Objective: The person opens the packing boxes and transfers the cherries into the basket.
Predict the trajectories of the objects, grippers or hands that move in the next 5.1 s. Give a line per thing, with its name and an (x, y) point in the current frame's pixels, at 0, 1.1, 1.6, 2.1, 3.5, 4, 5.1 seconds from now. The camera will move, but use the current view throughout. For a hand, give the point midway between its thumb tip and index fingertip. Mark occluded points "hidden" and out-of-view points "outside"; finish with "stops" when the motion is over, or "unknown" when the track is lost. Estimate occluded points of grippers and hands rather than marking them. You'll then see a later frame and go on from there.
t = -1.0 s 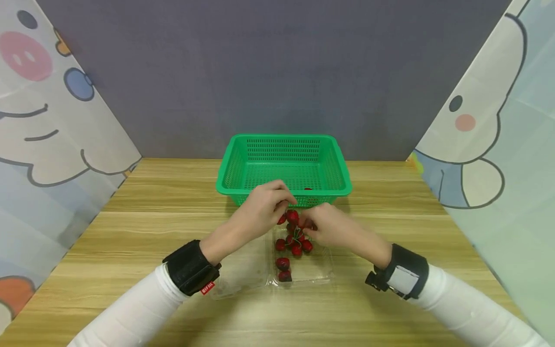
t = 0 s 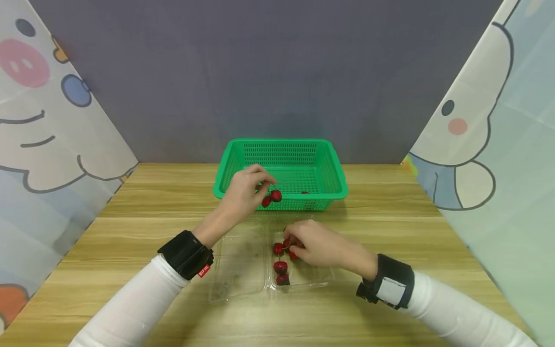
pair of red cherries: (271, 199) (266, 188) (263, 186) (259, 181) hidden hidden hidden
pair of red cherries: (285, 251) (287, 250) (288, 250) (288, 248) (288, 250) (289, 244) (300, 220)
left hand: (272, 186) (265, 174) (264, 171) (258, 170) (253, 175) (254, 178) (266, 197)
right hand: (288, 249) (290, 251) (289, 248) (291, 246) (290, 247) (293, 241) (305, 216)

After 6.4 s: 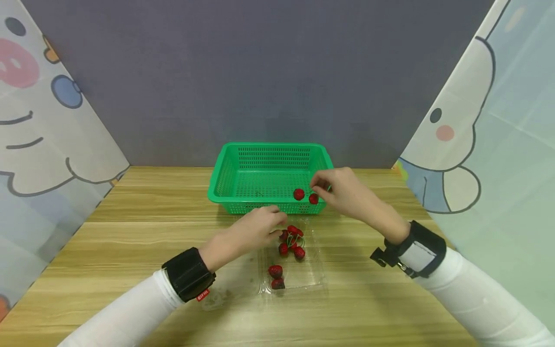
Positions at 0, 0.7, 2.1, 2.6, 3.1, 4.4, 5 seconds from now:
pair of red cherries: (306, 197) (312, 184) (316, 182) (315, 183) (316, 187) (308, 195) (308, 195)
pair of red cherries: (295, 231) (295, 231) (296, 234) (298, 234) (295, 233) (288, 219) (282, 208)
left hand: (282, 234) (290, 232) (288, 241) (287, 237) (293, 230) (283, 212) (276, 200)
right hand: (312, 191) (318, 179) (319, 172) (318, 173) (317, 175) (320, 183) (297, 214)

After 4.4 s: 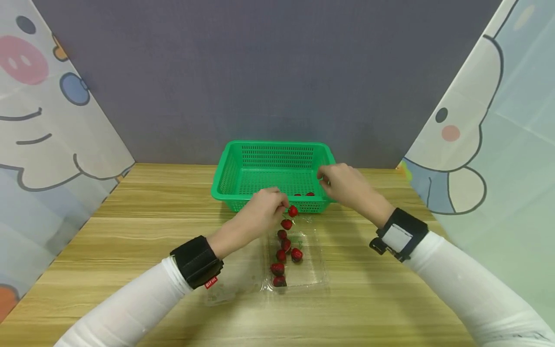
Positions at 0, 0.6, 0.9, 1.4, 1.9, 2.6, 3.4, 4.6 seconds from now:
pair of red cherries: (290, 218) (284, 207) (283, 204) (279, 198) (274, 186) (263, 181) (250, 181) (249, 193)
left hand: (285, 210) (278, 198) (277, 195) (272, 188) (267, 177) (255, 172) (242, 171) (241, 174)
right hand: (322, 182) (299, 213) (291, 233) (287, 245) (289, 249) stops

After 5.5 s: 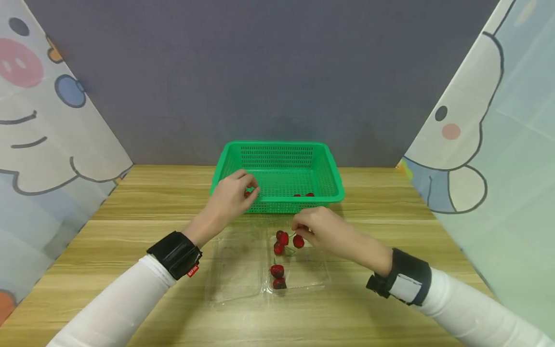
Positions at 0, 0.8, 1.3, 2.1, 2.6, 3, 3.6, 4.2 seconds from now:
pair of red cherries: (291, 240) (298, 213) (305, 196) (309, 179) (313, 181) (316, 184) (306, 194) (306, 194)
left hand: (255, 191) (276, 227) (288, 243) (288, 241) (285, 250) (283, 254) stops
right hand: (295, 236) (304, 208) (312, 189) (315, 170) (318, 171) (320, 174) (322, 175) (320, 178)

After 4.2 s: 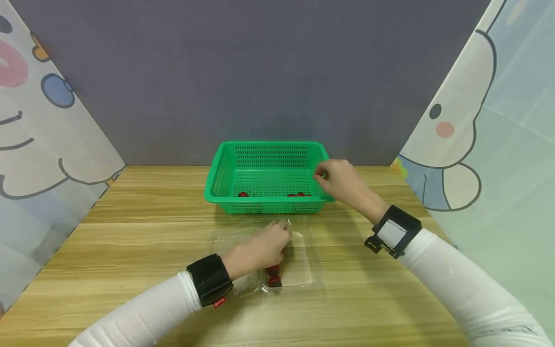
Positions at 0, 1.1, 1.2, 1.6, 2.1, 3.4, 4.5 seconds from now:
pair of red cherries: hidden (279, 227) (278, 224) (276, 214) (266, 195) (242, 180) hidden
left hand: (278, 256) (286, 232) (287, 228) (282, 218) (272, 198) (245, 178) (242, 186)
right hand: (315, 178) (292, 221) (289, 235) (279, 272) (271, 279) (274, 280) (274, 268)

